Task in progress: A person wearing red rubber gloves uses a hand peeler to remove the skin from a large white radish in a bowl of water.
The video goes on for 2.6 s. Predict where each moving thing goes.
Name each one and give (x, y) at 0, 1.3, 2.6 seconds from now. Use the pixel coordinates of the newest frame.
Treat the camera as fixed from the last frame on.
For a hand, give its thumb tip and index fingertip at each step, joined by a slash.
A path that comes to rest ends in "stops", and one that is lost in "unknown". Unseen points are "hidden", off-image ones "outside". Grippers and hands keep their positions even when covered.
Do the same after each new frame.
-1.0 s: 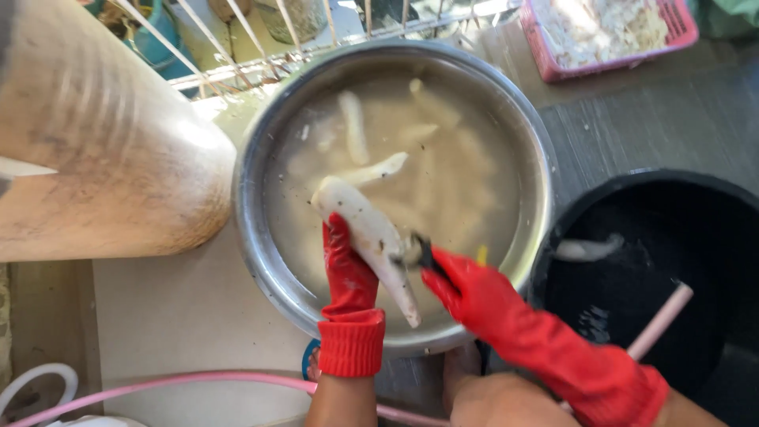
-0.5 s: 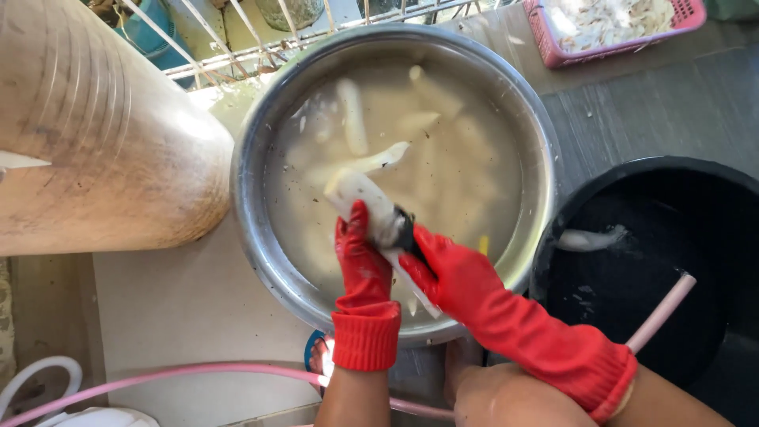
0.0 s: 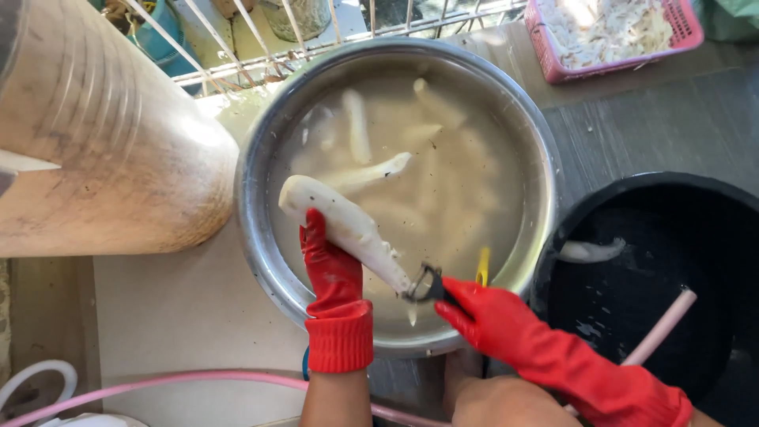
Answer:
large white radish: (345, 229) (407, 257) (406, 251)
black hand peeler: (432, 288) (411, 208) (427, 220)
left hand: (314, 207)/(318, 205) (362, 213)/(396, 203) (394, 219)/(382, 195)
right hand: (436, 300)/(435, 281) (412, 236)/(416, 212) (424, 245)/(434, 219)

